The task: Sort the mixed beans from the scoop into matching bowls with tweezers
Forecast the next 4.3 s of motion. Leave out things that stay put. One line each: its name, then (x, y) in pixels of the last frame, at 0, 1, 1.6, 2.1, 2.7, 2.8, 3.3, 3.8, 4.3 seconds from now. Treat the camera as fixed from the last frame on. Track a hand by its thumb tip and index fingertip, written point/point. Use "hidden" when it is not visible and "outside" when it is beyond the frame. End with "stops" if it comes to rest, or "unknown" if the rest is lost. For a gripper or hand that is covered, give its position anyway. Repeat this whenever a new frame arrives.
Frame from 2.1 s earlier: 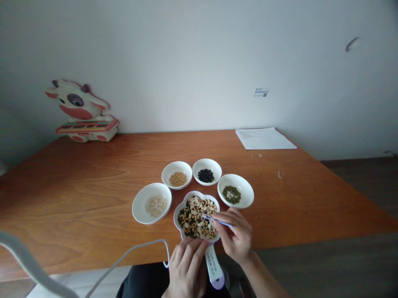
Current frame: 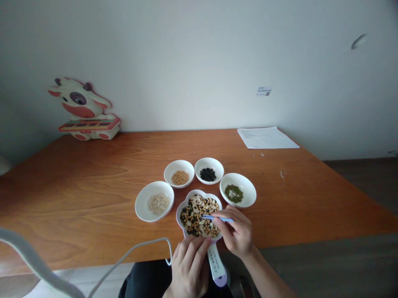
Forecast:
light purple tweezers: (218, 218) (225, 184) (212, 217) stops
black bean: (203, 217) (211, 179) hidden hidden hidden hidden hidden hidden hidden
right hand: (219, 218)/(212, 218) (224, 188)/(221, 184) (213, 219)/(208, 218) (211, 221)/(207, 221) (214, 218)/(208, 218) stops

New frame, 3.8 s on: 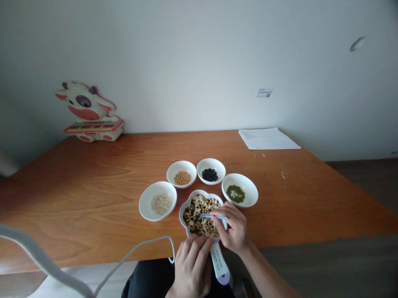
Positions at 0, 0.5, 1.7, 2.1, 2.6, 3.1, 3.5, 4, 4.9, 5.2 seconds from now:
light purple tweezers: (215, 216) (213, 216) (226, 179) (231, 184) (219, 218) (219, 215) (218, 214) (218, 214) (220, 213) (223, 213)
black bean: hidden (200, 216) (214, 176) hidden hidden hidden hidden hidden hidden hidden
right hand: (215, 217)/(209, 216) (214, 217)/(208, 217) (225, 180)/(223, 179) (229, 185)/(227, 183) (220, 219)/(214, 218) (219, 216)/(214, 216) (219, 216)/(214, 217) (219, 215)/(214, 215) (221, 214)/(215, 214) (224, 213)/(218, 212)

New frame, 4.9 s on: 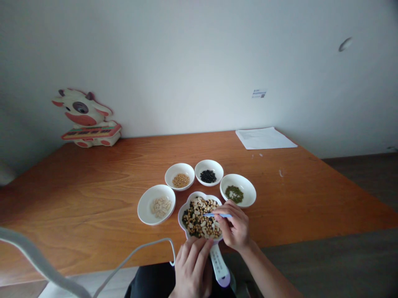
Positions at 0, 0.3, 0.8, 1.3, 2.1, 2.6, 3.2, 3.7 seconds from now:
light purple tweezers: (218, 214) (221, 213) (224, 177) (218, 224) (219, 218) (219, 218) (219, 211) (217, 212)
black bean: (205, 214) (206, 211) (211, 178) hidden hidden hidden hidden hidden
right hand: (219, 215)/(213, 216) (222, 214)/(216, 214) (223, 176)/(221, 176) (219, 225)/(213, 222) (220, 218)/(214, 218) (220, 218)/(214, 218) (219, 212)/(213, 212) (218, 211)/(211, 212)

